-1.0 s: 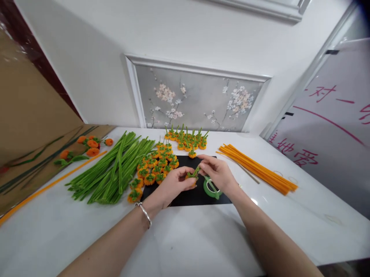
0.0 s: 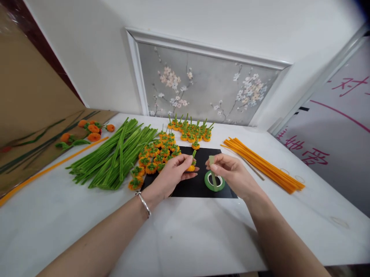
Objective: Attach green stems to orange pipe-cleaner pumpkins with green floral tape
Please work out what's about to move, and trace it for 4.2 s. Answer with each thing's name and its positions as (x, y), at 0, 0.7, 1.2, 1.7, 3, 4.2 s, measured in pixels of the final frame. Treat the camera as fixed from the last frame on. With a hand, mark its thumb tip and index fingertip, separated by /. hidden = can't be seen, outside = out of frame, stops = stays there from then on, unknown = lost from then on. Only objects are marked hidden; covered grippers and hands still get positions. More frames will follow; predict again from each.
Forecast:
orange pipe-cleaner pumpkin with green stem: (192, 166) (186, 169) (194, 166) (199, 168) (198, 169) (201, 173)
strip of green floral tape: (213, 169) (183, 219) (206, 163) (202, 160) (205, 163) (203, 171)
left hand: (196, 157)/(195, 164) (190, 155)/(193, 162) (195, 167)/(197, 160) (202, 167)/(204, 166) (199, 168)/(199, 165) (202, 175)/(204, 171)
right hand: (211, 167)/(211, 167) (193, 212)/(189, 207) (209, 170)/(207, 173) (203, 164)/(206, 167) (208, 164)/(206, 167) (206, 172)/(210, 179)

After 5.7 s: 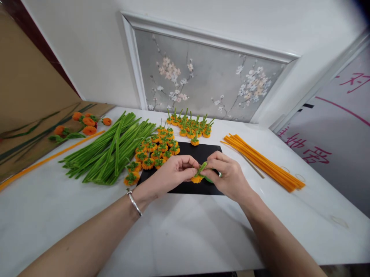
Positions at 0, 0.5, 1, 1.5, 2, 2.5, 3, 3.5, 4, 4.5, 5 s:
orange pipe-cleaner pumpkin with green stem: (198, 176) (197, 178) (196, 171) (193, 170) (189, 177) (193, 176) (193, 185) (194, 190) (194, 194) (193, 174) (193, 173)
strip of green floral tape: (202, 172) (201, 172) (202, 171) (198, 172) (197, 171) (199, 170) (198, 174) (201, 183) (212, 181) (203, 172) (203, 174)
left hand: (201, 172)/(200, 172) (202, 172)/(196, 169) (203, 176)/(203, 172) (201, 176)/(194, 176) (197, 176)/(190, 178) (199, 173)/(191, 177) (200, 182)/(187, 181) (199, 188)/(192, 188) (200, 187)/(197, 181) (205, 187)/(201, 163) (200, 179)/(202, 177)
right hand: (203, 170)/(201, 173) (202, 172)/(199, 175) (204, 168)/(206, 173) (201, 171)/(200, 174) (202, 170)/(201, 175) (206, 168)/(204, 174) (205, 172)/(204, 175) (197, 180)/(200, 182) (199, 183)/(195, 183) (201, 172)/(200, 174) (204, 171)/(204, 176)

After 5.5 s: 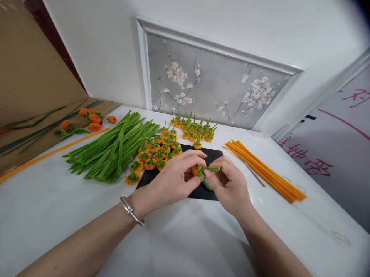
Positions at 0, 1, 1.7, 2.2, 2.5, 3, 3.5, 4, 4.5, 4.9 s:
orange pipe-cleaner pumpkin with green stem: (198, 171) (205, 170) (199, 174) (201, 183) (198, 188) (197, 189) (196, 187) (196, 193) (196, 186) (197, 186)
strip of green floral tape: (207, 172) (214, 170) (212, 173) (214, 177) (209, 182) (208, 178) (206, 177) (201, 186) (201, 183) (205, 180)
left hand: (202, 177)/(206, 173) (211, 179)/(207, 162) (208, 181)/(206, 168) (210, 181)/(204, 180) (208, 185)/(198, 187) (208, 182)/(200, 186) (204, 183)/(198, 188) (199, 185)/(197, 194) (203, 179)/(195, 186) (206, 177)/(194, 184)
right hand: (207, 172)/(208, 176) (216, 170)/(214, 170) (207, 174)/(213, 158) (209, 178)/(207, 157) (211, 182)/(211, 149) (213, 180)/(206, 157) (210, 175)/(205, 166) (199, 180)/(205, 189) (202, 184)/(205, 183) (208, 177)/(214, 182)

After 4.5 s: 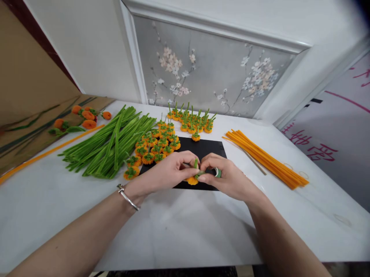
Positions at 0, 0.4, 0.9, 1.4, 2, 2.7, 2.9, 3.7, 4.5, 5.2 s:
orange pipe-cleaner pumpkin with green stem: (193, 178) (194, 178) (196, 182) (193, 184) (193, 183) (193, 184) (194, 172) (199, 172) (193, 174) (184, 169)
strip of green floral tape: (198, 175) (202, 172) (202, 174) (201, 176) (201, 172) (201, 174) (203, 171) (207, 169) (211, 166) (199, 164)
left hand: (200, 171)/(192, 178) (202, 169)/(191, 177) (201, 157)/(196, 179) (206, 179)/(195, 184) (202, 173)/(187, 182) (205, 165)/(195, 184) (209, 180)/(207, 169) (201, 173)/(211, 171) (204, 173)/(197, 174) (196, 165)/(189, 167)
right hand: (200, 176)/(203, 175) (205, 169)/(211, 173) (207, 171)/(212, 174) (207, 168)/(203, 161) (202, 169)/(203, 168) (204, 174)/(202, 174) (208, 168)/(206, 171) (214, 164)/(206, 168) (207, 170)/(201, 152) (208, 166)/(205, 158)

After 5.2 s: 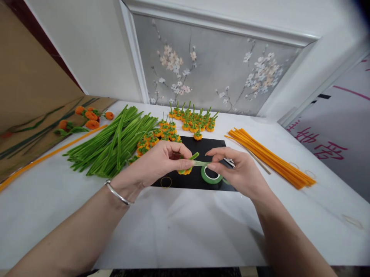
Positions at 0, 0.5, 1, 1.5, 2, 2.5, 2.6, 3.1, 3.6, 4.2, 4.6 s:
orange pipe-cleaner pumpkin with green stem: (185, 168) (186, 176) (191, 185) (194, 173) (193, 166) (192, 170) (192, 170) (189, 166) (195, 168) (197, 164) (195, 163)
strip of green floral tape: (200, 163) (198, 172) (200, 176) (207, 164) (204, 164) (200, 169) (200, 169) (200, 167) (201, 165) (205, 161) (203, 162)
left hand: (197, 164)/(190, 167) (198, 173)/(193, 175) (204, 178)/(197, 180) (206, 163)/(205, 158) (205, 176)/(207, 157) (201, 177)/(203, 175) (201, 177)/(204, 176) (200, 174)/(204, 173) (202, 175)/(209, 160) (204, 171)/(197, 166) (205, 169)/(204, 164)
right hand: (209, 165)/(206, 157) (203, 166)/(201, 162) (200, 175)/(197, 170) (206, 164)/(205, 168) (204, 165)/(204, 168) (203, 168)/(199, 172) (202, 167)/(198, 171) (202, 167)/(198, 170) (203, 165)/(200, 167) (206, 162)/(205, 166) (205, 162)/(203, 166)

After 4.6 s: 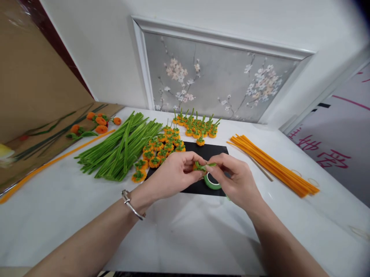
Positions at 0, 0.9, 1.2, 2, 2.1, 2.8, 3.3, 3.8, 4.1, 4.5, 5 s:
orange pipe-cleaner pumpkin with green stem: (199, 168) (200, 172) (197, 166) (195, 180) (196, 181) (195, 190) (197, 190) (197, 187) (201, 189) (201, 171) (202, 180)
strip of green floral tape: (208, 167) (207, 165) (206, 165) (205, 171) (204, 172) (204, 183) (201, 182) (202, 177) (204, 176) (210, 168) (211, 171)
left hand: (209, 174)/(208, 168) (206, 165)/(212, 160) (211, 172)/(209, 167) (206, 175)/(197, 180) (205, 176)/(197, 181) (203, 184)/(203, 192) (207, 183)/(201, 190) (206, 181)/(200, 189) (209, 179)/(200, 188) (212, 181)/(210, 174) (205, 180)/(213, 174)
right hand: (209, 167)/(208, 171) (208, 167)/(206, 169) (208, 167)/(206, 169) (210, 170)/(202, 159) (210, 169)/(201, 162) (206, 175)/(204, 180) (203, 173)/(204, 182) (202, 180)/(203, 174) (205, 178)/(205, 176) (212, 167)/(211, 171) (214, 168)/(213, 173)

